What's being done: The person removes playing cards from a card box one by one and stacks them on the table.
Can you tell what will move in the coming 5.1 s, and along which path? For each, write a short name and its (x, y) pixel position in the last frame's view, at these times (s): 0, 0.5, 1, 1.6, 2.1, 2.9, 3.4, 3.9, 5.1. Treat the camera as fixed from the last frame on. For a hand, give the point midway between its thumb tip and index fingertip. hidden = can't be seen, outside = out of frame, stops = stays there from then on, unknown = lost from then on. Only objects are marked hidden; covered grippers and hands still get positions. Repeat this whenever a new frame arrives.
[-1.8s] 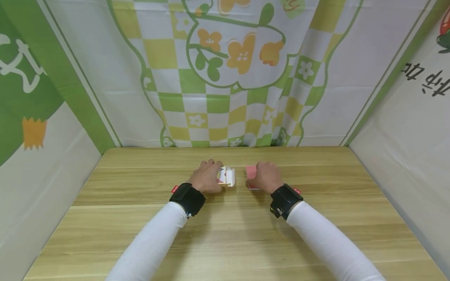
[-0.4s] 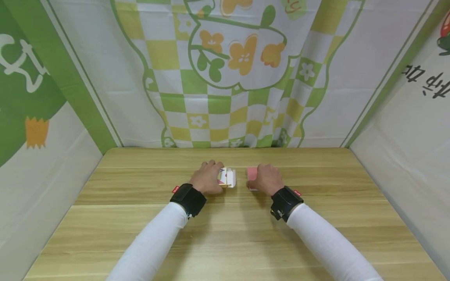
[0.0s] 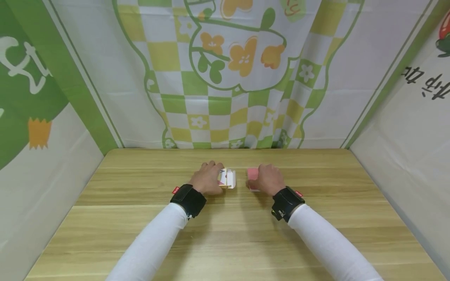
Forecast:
right hand: (247, 181) (231, 168) (226, 175) (225, 177) (225, 177) (235, 179) (238, 177) (229, 181) (235, 185)

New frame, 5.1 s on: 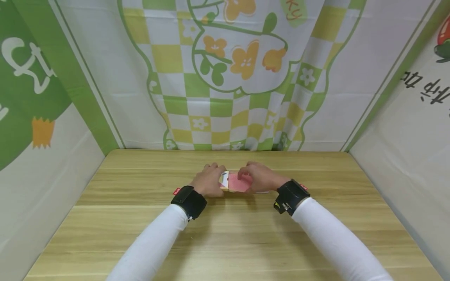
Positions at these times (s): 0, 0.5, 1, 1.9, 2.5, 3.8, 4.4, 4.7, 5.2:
pink-backed playing card: (239, 183) (250, 178) (256, 172) (256, 177) (254, 177) (254, 185) stops
right hand: (236, 186) (246, 182) (252, 174) (249, 180) (248, 181) (247, 183) (241, 174) (227, 175) (225, 177)

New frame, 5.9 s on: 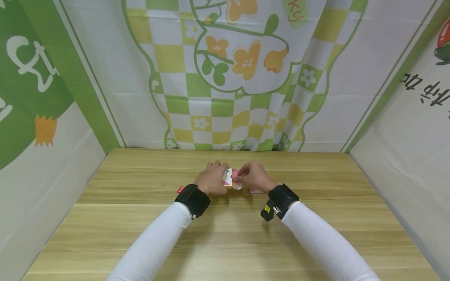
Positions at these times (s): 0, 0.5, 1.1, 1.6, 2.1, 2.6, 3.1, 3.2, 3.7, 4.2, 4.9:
pink-backed playing card: (236, 177) (239, 179) (238, 180) (238, 180) (236, 180) (239, 181) (246, 181) (249, 181) (257, 178) (258, 175) (255, 178)
right hand: (230, 177) (237, 178) (237, 174) (230, 180) (229, 181) (233, 183) (243, 183) (245, 183) (253, 180) (253, 177) (249, 177)

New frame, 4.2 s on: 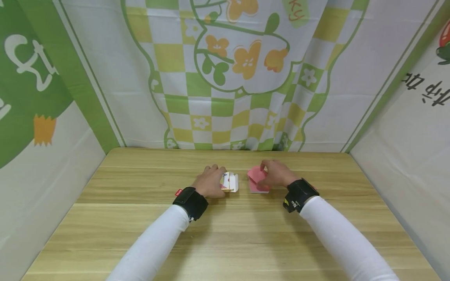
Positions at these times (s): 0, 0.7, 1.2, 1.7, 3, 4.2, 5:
pink-backed playing card: (258, 176) (255, 178) (255, 178) (257, 187) stops
right hand: (253, 177) (250, 177) (248, 178) (249, 180) (232, 175) (232, 181) (240, 180)

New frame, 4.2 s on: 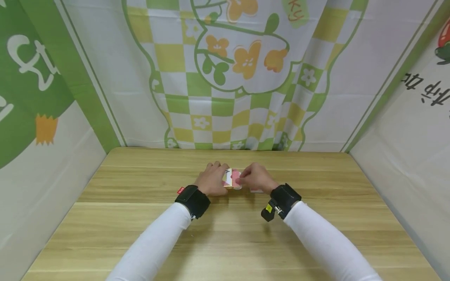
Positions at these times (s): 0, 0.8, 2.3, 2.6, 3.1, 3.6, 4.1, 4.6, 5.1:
pink-backed playing card: (237, 178) (240, 179) (237, 182) (238, 183) (247, 182) (254, 178) (254, 179) (251, 178) (253, 183)
right hand: (232, 181) (240, 180) (233, 184) (237, 185) (244, 184) (250, 179) (250, 178) (248, 180) (248, 181)

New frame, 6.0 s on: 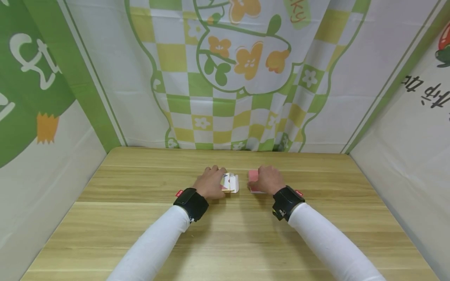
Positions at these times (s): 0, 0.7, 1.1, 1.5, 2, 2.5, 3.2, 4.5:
right hand: (247, 183) (231, 177) (228, 179) (229, 180) (235, 180) (238, 179) (228, 183) (243, 183)

